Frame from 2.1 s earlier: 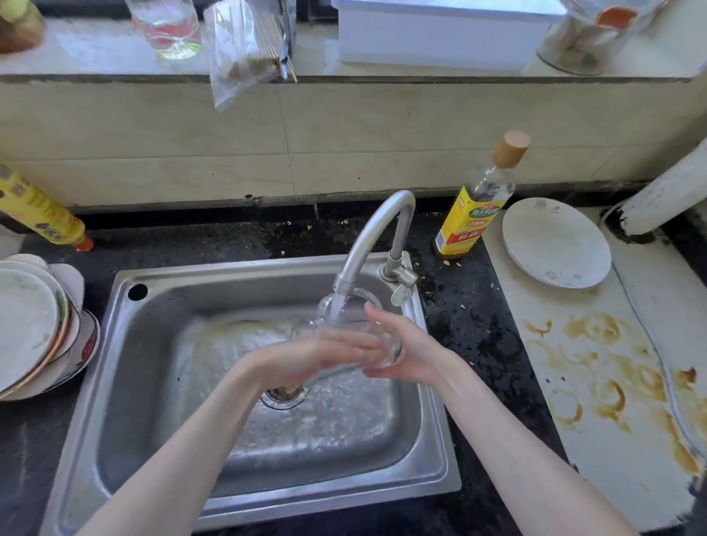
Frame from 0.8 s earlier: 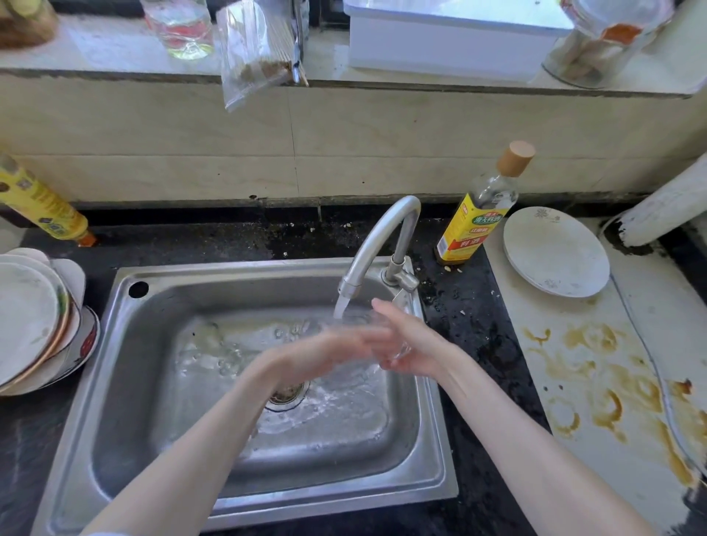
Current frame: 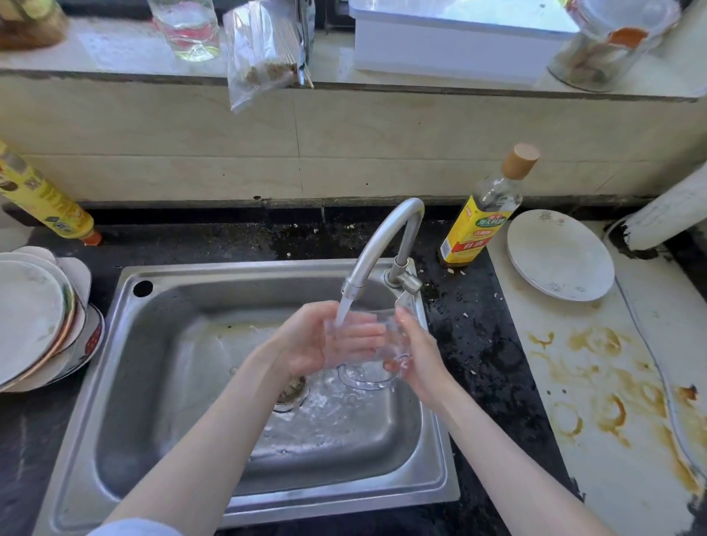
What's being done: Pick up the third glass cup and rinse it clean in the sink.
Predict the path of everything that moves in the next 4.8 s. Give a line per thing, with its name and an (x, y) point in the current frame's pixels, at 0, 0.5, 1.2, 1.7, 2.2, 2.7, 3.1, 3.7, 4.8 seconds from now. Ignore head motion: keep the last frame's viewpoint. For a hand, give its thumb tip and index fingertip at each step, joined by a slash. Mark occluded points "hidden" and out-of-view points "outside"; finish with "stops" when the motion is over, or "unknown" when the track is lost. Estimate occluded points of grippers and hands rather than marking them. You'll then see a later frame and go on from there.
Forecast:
left hand: (357, 314)/(382, 326) (370, 317)/(393, 330) (385, 337)/(395, 346) (379, 343)/(392, 358) (352, 290)/(383, 335) (358, 322)/(364, 346) (381, 342)/(396, 349) (358, 311)/(380, 333) (372, 335)/(383, 339)
right hand: (391, 309)/(380, 316) (401, 316)/(383, 325) (397, 312)/(363, 329) (377, 325)/(359, 343) (400, 310)/(364, 324) (389, 317)/(366, 327) (377, 315)/(355, 336) (384, 315)/(363, 322) (389, 306)/(364, 324)

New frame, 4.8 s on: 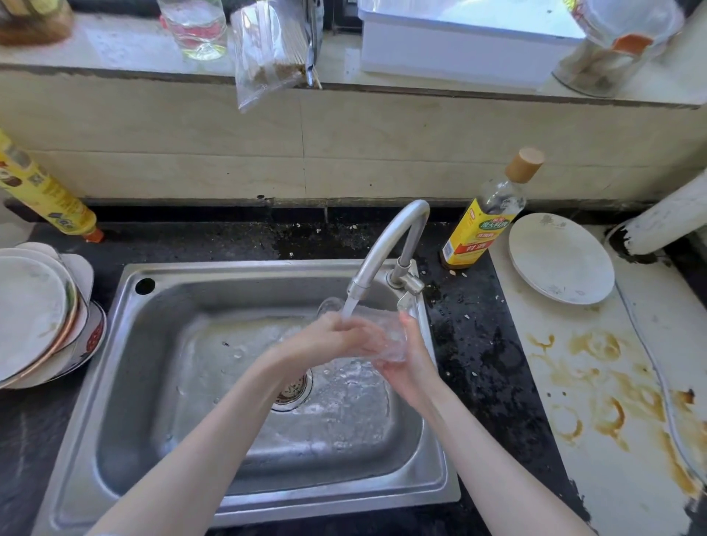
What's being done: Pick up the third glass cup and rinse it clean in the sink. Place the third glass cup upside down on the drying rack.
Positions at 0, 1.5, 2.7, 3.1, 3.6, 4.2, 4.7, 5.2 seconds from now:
clear glass mug: (366, 330) (349, 334) (342, 339) (356, 352) (371, 356) (386, 382) outside hidden
left hand: (376, 336)/(387, 340) (368, 364)/(339, 308) (364, 360)/(329, 308) (376, 386)/(344, 322) (369, 399)/(343, 360) (380, 443)/(360, 391) outside/(465, 504) unknown
right hand: (393, 307)/(367, 325) (397, 313)/(389, 314) (406, 320)/(402, 323) (368, 330)/(329, 355) (390, 328)/(407, 328) (382, 381)/(405, 341) outside unknown

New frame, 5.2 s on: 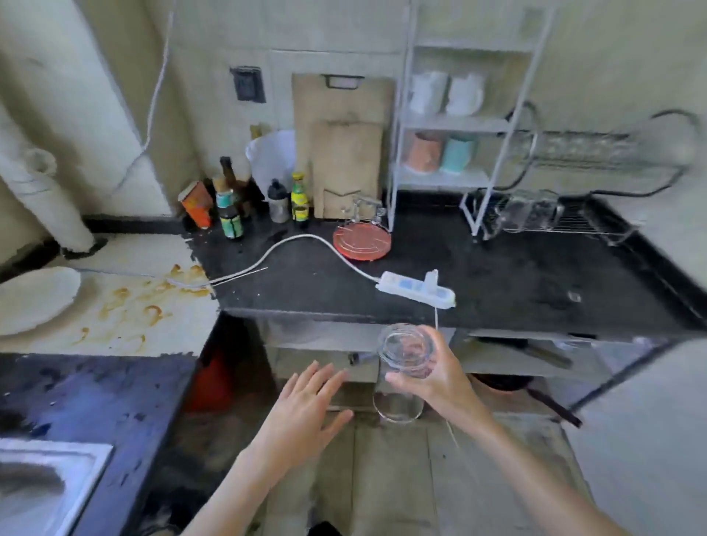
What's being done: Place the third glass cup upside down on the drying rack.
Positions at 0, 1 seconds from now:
clear glass mug: (402, 372) (605, 255)
left hand: (349, 397)/(338, 394) (551, 264)/(552, 245)
right hand: (384, 379)/(403, 330) (591, 253)/(614, 235)

